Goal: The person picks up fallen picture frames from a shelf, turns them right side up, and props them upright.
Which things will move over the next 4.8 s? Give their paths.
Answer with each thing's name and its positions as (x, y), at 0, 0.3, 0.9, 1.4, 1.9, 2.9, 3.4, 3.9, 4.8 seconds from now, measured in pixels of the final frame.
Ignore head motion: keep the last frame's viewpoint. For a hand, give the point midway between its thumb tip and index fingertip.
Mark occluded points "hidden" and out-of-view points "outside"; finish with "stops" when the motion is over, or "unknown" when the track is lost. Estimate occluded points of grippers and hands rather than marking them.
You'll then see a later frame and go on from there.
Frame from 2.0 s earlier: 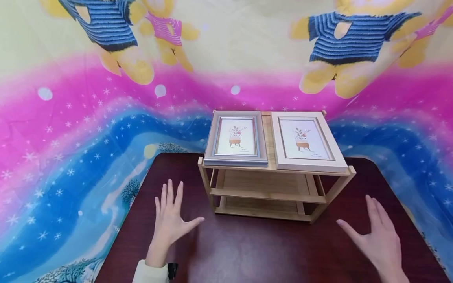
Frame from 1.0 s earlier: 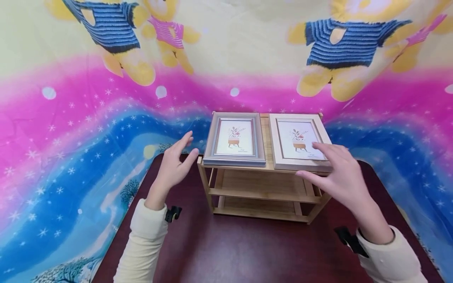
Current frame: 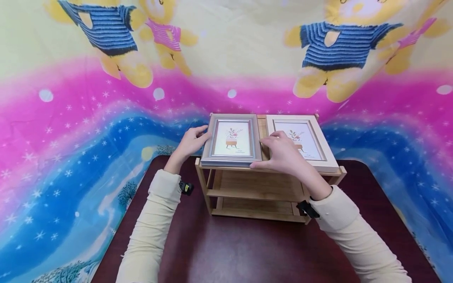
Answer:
silver-gray picture frame: (232, 139) (232, 137) (232, 132) (232, 128) (233, 126) (234, 112) stops
left hand: (212, 128) (211, 128) (208, 123) (206, 120) (207, 117) (207, 111) (207, 117) (209, 120) (219, 124)
right hand: (257, 154) (257, 153) (258, 144) (261, 131) (264, 124) (265, 115) (265, 109) (267, 81) (261, 64)

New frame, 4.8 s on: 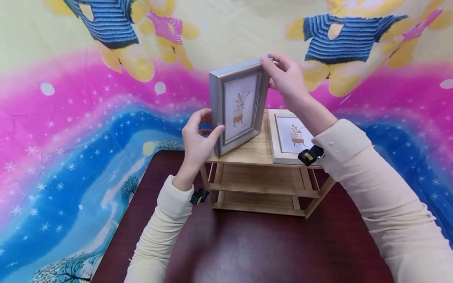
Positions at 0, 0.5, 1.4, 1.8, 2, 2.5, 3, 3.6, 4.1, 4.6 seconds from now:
left hand: (221, 118) (233, 122) (245, 126) (245, 120) (246, 120) (245, 122) (239, 120) (232, 126) (227, 125) (224, 126)
right hand: (264, 57) (256, 61) (253, 60) (250, 59) (251, 56) (251, 66) (249, 82) (248, 83) (235, 84) (228, 86)

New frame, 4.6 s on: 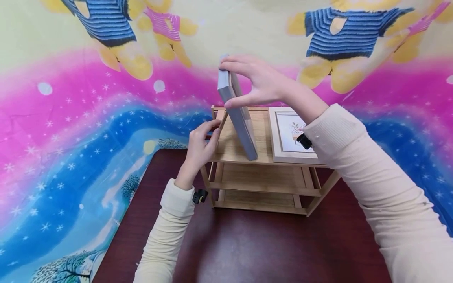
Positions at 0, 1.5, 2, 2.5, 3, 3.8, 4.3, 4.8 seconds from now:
left hand: (223, 125) (240, 132) (238, 131) (237, 131) (236, 130) (228, 129) (227, 129) (219, 125)
right hand: (226, 84) (221, 86) (230, 88) (231, 81) (233, 77) (246, 72) (247, 70) (254, 69)

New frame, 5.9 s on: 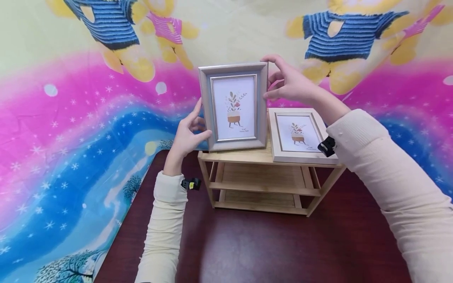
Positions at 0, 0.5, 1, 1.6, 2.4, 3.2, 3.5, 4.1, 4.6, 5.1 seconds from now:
cream picture frame: (300, 134) (300, 134) (300, 134) (300, 134) (300, 134) (303, 134) (303, 132) (308, 124) (313, 120) (316, 118)
left hand: (209, 114) (208, 116) (207, 124) (244, 149) (285, 157) (286, 157) (286, 154) (287, 151) (285, 144) (285, 127)
right hand: (265, 78) (266, 83) (283, 93) (323, 117) (333, 125) (326, 132) (327, 131) (334, 123) (343, 121) (347, 120)

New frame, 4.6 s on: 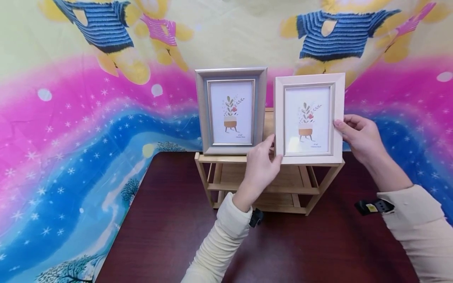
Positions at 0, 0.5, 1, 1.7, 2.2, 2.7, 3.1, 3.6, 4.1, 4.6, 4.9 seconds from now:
cream picture frame: (308, 119) (311, 117) (312, 116) (315, 117) (315, 115) (314, 115) (315, 113) (313, 112) (311, 110) (308, 108) (307, 107)
left hand: (281, 144) (281, 127) (279, 114) (281, 112) (283, 114) (284, 115) (287, 116) (287, 115) (287, 116) stops
right hand: (338, 120) (342, 119) (343, 120) (355, 103) (353, 99) (371, 72) (355, 68) (346, 65) (322, 81) (315, 83) (312, 84)

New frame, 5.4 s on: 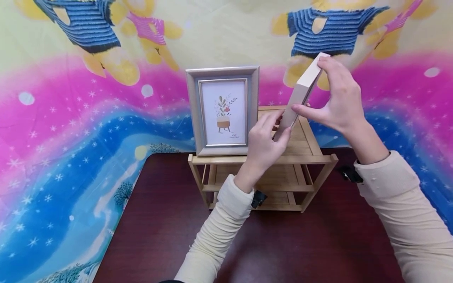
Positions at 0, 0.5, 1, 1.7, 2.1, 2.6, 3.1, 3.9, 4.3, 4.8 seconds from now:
left hand: (291, 118) (292, 119) (296, 119) (289, 116) (290, 114) (284, 114) (285, 114) (283, 119) (293, 129) (298, 130)
right hand: (310, 82) (309, 81) (302, 80) (304, 81) (304, 80) (302, 82) (298, 82) (296, 86) stops

